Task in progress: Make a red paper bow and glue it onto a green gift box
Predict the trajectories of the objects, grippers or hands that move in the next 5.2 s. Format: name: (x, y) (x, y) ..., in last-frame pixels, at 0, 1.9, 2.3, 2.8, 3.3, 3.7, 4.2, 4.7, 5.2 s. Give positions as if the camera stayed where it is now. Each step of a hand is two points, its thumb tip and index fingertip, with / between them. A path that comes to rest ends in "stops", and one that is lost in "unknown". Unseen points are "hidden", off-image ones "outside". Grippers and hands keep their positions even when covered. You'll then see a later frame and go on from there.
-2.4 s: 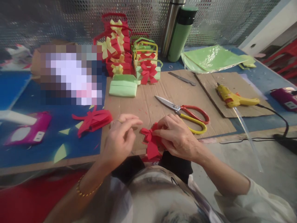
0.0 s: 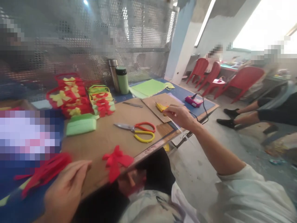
red paper bow: (116, 161) (116, 161) (116, 161) (116, 154) stops
yellow hot glue gun: (162, 108) (176, 104) (150, 134) (136, 137) (134, 139) (135, 140) (136, 142) (135, 144) (136, 141)
left hand: (84, 169)/(89, 167) (111, 176)/(113, 172) (110, 178)/(113, 170) (122, 174)/(117, 165) (121, 174)/(117, 164) (121, 174)/(117, 163) (121, 174)/(117, 165) stops
right hand: (164, 114)/(162, 117) (175, 110)/(176, 113) (154, 139)/(159, 147) (141, 142)/(148, 147) (139, 144)/(148, 147) (140, 145)/(148, 149) (140, 146)/(146, 151) (141, 148)/(149, 153) (141, 144)/(146, 149)

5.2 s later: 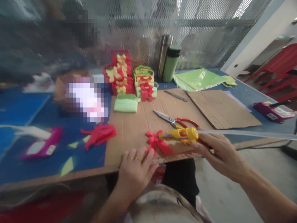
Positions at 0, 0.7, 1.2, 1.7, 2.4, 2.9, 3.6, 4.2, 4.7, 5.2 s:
yellow hot glue gun: (184, 134) (205, 121) (224, 83) (181, 80) (179, 85) (173, 88) (169, 86) (167, 98) (166, 100) (166, 100)
green paper gift box: (126, 103) (126, 103) (126, 103) (126, 103) (128, 104) (133, 103) (134, 99) (138, 99) stops
left hand: (155, 160)/(152, 150) (152, 160)/(151, 150) (139, 157)/(143, 161) (135, 136)/(136, 141) (125, 109)/(121, 101) (131, 108)/(125, 105) (133, 104)/(133, 98) (138, 105)/(136, 100) stops
right hand: (191, 141)/(193, 148) (211, 126)/(204, 136) (235, 98)/(213, 109) (185, 84)/(178, 92) (183, 87)/(177, 97) (179, 90)/(173, 102) (164, 98)/(169, 105) (164, 105)/(166, 112) (163, 107)/(165, 112) (164, 108)/(171, 115)

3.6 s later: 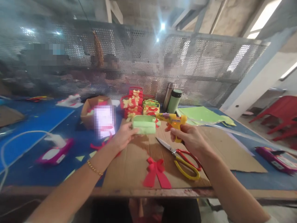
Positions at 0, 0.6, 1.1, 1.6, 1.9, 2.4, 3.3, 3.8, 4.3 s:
yellow hot glue gun: (173, 120) (171, 129) (170, 131) (170, 131) (170, 131) (171, 130) (171, 130) (173, 127) (171, 130)
left hand: (143, 129)/(142, 124) (146, 131)/(145, 126) stops
right hand: (169, 129)/(172, 135) (168, 135)/(170, 141) (167, 136)/(169, 141) (168, 137)/(174, 145) (168, 137)/(173, 144) (168, 135)/(174, 144) (169, 136)/(171, 140) (169, 133)/(170, 136) (169, 135)/(172, 142)

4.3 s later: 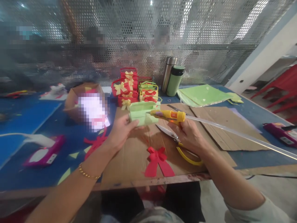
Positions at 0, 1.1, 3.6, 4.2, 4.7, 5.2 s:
yellow hot glue gun: (170, 116) (191, 109) (260, 112) (244, 103) (230, 116) (229, 117)
right hand: (168, 122)/(172, 129) (180, 117)/(179, 126) (252, 130)/(245, 120) (240, 118)/(236, 110) (225, 120)/(219, 117) (185, 144)/(180, 144)

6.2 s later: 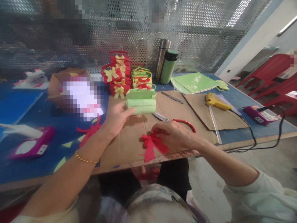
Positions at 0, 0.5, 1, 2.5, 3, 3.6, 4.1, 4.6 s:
red paper bow: (153, 143) (151, 117) (150, 113) stops
green paper gift box: (141, 102) (143, 102) (147, 103) stops
left hand: (140, 109)/(139, 103) (142, 110)/(141, 105) (146, 114)/(145, 110) (146, 115)/(147, 111) stops
right hand: (157, 133)/(152, 134) (160, 110)/(155, 112) (161, 106)/(155, 108) stops

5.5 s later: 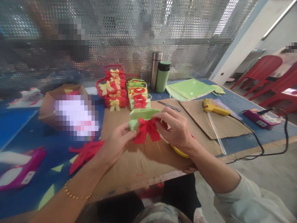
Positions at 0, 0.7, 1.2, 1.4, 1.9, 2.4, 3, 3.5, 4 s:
red paper bow: (147, 129) (147, 129) (147, 129) (146, 128) (145, 127) (141, 122) (136, 118) (132, 116) (127, 114)
green paper gift box: (143, 118) (144, 118) (143, 118) (143, 118) (141, 116) (139, 113) (136, 113) (132, 111) (125, 108)
left hand: (142, 131)/(143, 126) (142, 131)/(144, 127) (142, 131)/(143, 127) (141, 131)/(143, 126) (140, 129)/(140, 122) (134, 124)/(134, 118) (130, 124)/(130, 118) (128, 122)/(127, 117) (120, 120)/(122, 113)
right hand: (157, 119)/(151, 121) (158, 119)/(151, 121) (158, 119)/(151, 121) (157, 119)/(151, 120) (160, 118)/(152, 115) (166, 111)/(163, 115) (161, 115)/(160, 118) (165, 119)/(162, 121) (176, 138)/(170, 132)

